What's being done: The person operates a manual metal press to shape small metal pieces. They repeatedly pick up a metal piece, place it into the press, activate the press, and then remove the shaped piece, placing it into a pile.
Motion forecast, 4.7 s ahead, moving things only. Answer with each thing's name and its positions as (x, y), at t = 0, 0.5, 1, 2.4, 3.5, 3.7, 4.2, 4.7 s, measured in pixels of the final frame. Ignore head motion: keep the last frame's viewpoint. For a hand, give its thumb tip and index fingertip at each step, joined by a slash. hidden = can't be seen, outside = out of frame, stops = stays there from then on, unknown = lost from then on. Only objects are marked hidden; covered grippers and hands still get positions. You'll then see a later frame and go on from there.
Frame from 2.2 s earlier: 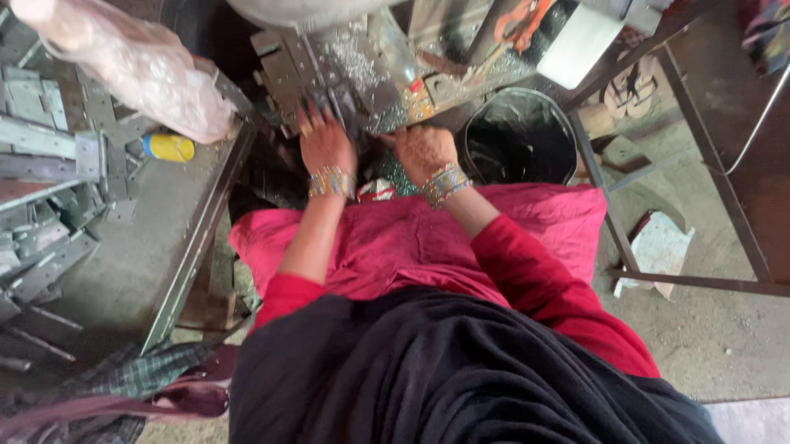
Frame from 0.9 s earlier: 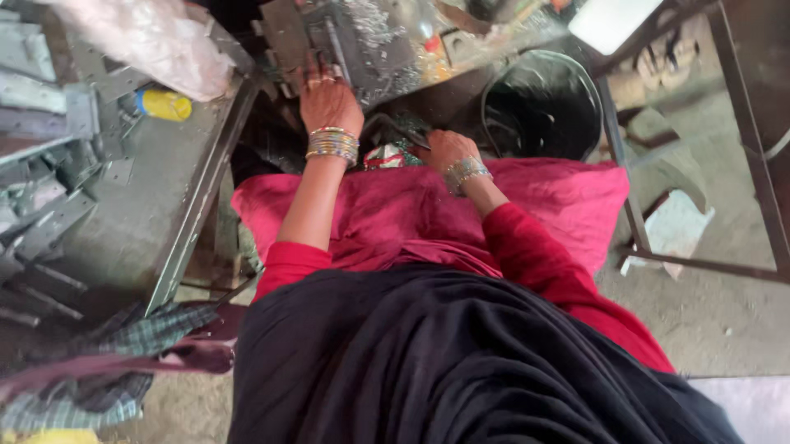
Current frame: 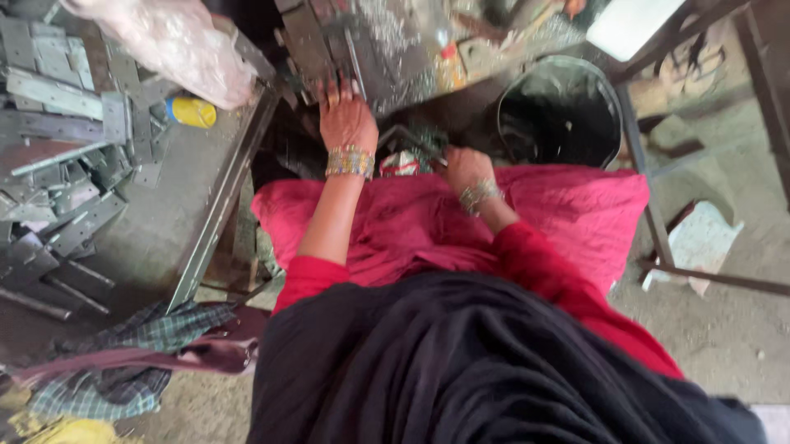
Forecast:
bent metal lever handle: (417, 143) (421, 147) (423, 153) (419, 118) (416, 121) (414, 116) (417, 129) (416, 128)
steel hinge: (348, 64) (344, 56) (340, 58) (360, 68) (356, 67) (356, 58) (357, 52) (349, 36)
left hand: (365, 97)/(355, 78) (364, 83)/(354, 73) (359, 86)/(349, 72) (375, 119)/(367, 90) (372, 96)/(360, 67) (370, 96)/(362, 82) (362, 84)/(354, 65) (365, 75)/(355, 57)
right hand: (429, 159)/(451, 157) (427, 158)/(449, 157) (428, 165)/(450, 164) (425, 91)/(443, 81) (425, 100)/(443, 101) (425, 115)/(446, 112) (428, 150)/(452, 150) (424, 146)/(448, 144)

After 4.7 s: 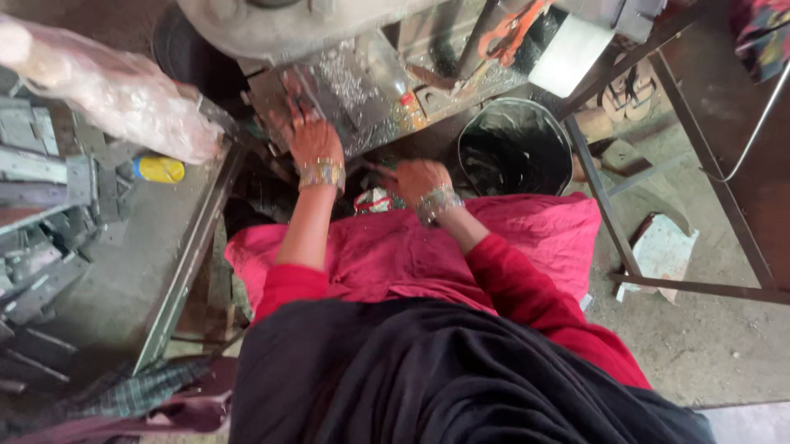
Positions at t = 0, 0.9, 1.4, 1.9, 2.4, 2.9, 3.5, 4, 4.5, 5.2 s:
bent metal lever handle: (375, 168) (382, 172) (379, 173) (374, 174) (380, 174) (360, 164) (358, 167) stops
steel hinge: (302, 91) (299, 85) (296, 84) (287, 82) (282, 76) (257, 100) (65, 191) hidden hidden hidden
steel hinge: hidden hidden hidden hidden hidden hidden hidden (90, 224) (120, 253) (115, 250)
left hand: (321, 125)/(311, 109) (317, 114)/(311, 99) (310, 113)/(306, 104) (294, 102)/(278, 66) (292, 95)/(287, 63) (281, 127)/(269, 106) (132, 202)/(79, 183) (162, 222)/(155, 218) (127, 293)/(114, 284) (112, 273)/(102, 266)
right hand: (384, 183)/(407, 179) (388, 188)/(408, 179) (385, 189)/(407, 183) (383, 190)/(403, 182) (390, 191)/(408, 187) (361, 145)/(380, 135) (363, 145)/(384, 140) (360, 150)/(377, 142) stops

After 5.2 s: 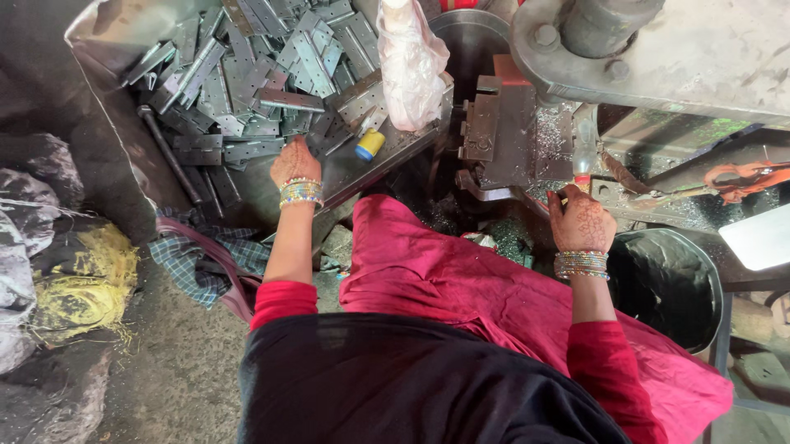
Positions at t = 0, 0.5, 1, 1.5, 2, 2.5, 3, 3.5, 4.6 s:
steel hinge: (296, 138) (495, 143) (511, 146) stops
left hand: (304, 154)/(301, 145) (484, 154)/(483, 145) (508, 181)/(512, 158) (507, 183)/(502, 170) (505, 181)/(503, 160) stops
right hand: (549, 193)/(565, 194) (554, 195)/(570, 197) (551, 198)/(565, 202) (548, 200)/(563, 202) (545, 202)/(561, 202) stops

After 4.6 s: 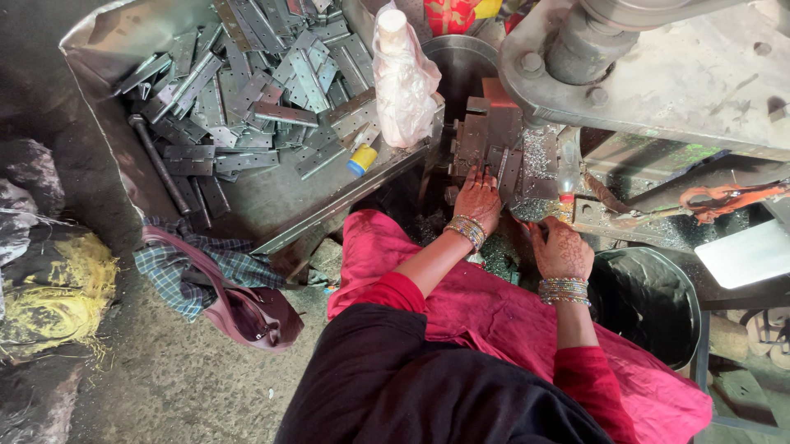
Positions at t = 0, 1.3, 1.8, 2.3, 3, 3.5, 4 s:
bent metal lever handle: (517, 223) (517, 221) (519, 217) (520, 217) (526, 214) (520, 218) (513, 241)
steel hinge: (500, 169) (501, 166) (500, 167) (500, 164) (504, 148) (501, 155) (500, 160)
left hand: (492, 198)/(491, 176) (495, 201)/(491, 175) (494, 198)/(490, 179) (494, 192)/(490, 179) (499, 170)/(491, 155) (495, 184)/(489, 175) (488, 190)/(483, 183)
right hand: (531, 225)/(547, 225) (531, 224)/(544, 225) (531, 212)/(546, 212) (531, 211)/(548, 209) (534, 212)/(549, 213) (528, 218)/(546, 222) (513, 260)/(528, 269)

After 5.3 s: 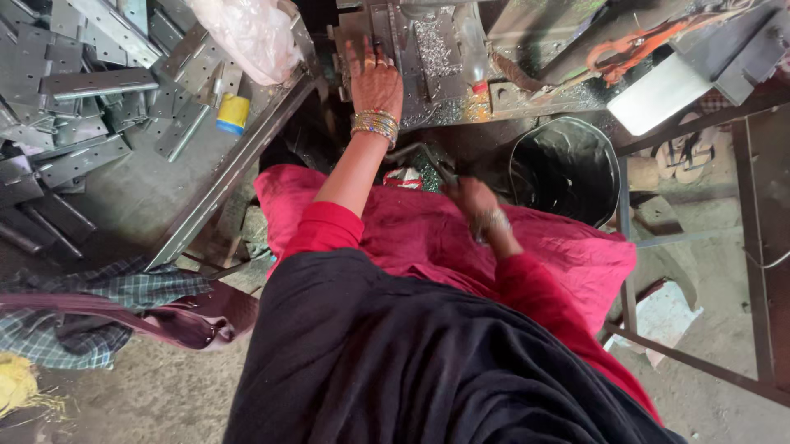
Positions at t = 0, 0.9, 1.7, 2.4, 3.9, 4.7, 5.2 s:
bent metal lever handle: (436, 162) (430, 148) (450, 153) (442, 156) (438, 147) (434, 147) (440, 145)
steel hinge: (388, 37) (376, 38) (400, 72) (393, 99) (401, 77) stops
left hand: (393, 78)/(386, 69) (390, 80)/(382, 74) (426, 101)/(423, 106) (405, 130)/(400, 116) (407, 113)/(400, 103) stops
right hand: (440, 183)/(455, 182) (448, 152)/(469, 148) (456, 128)/(474, 121) (451, 136)/(469, 129) (449, 149)/(472, 144) stops

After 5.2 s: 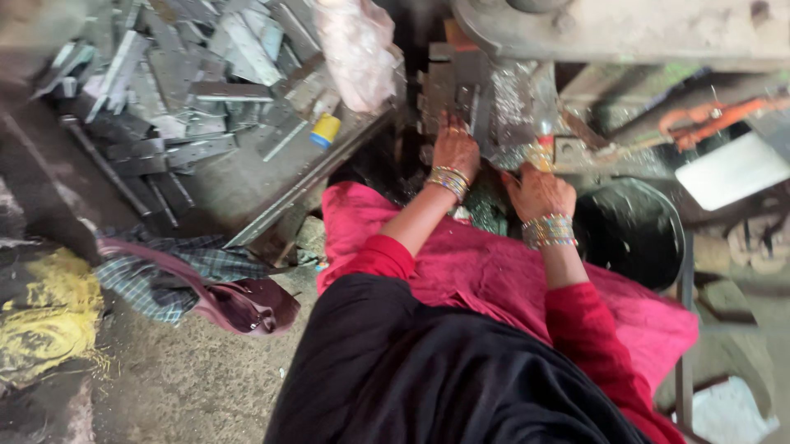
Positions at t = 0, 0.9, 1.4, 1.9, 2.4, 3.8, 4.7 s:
bent metal lever handle: (497, 171) (501, 190) (490, 195) (493, 195) (495, 191) (487, 179) (488, 181)
steel hinge: (469, 109) (472, 103) (465, 101) (470, 94) (474, 71) (455, 81) (455, 81)
steel hinge: hidden hidden hidden hidden hidden (162, 137) (243, 171)
left hand: (470, 143)/(462, 127) (470, 146)/(458, 137) (461, 145)/(453, 133) (464, 128)/(455, 117) (463, 110)/(458, 101) (191, 153)/(173, 138) (253, 189)/(235, 182)
right hand: (503, 175)/(524, 176) (494, 209)/(513, 217) (489, 220)/(505, 226) (491, 214)/(507, 223) (490, 213)/(506, 221) (517, 169)/(527, 177) (510, 175)/(522, 177)

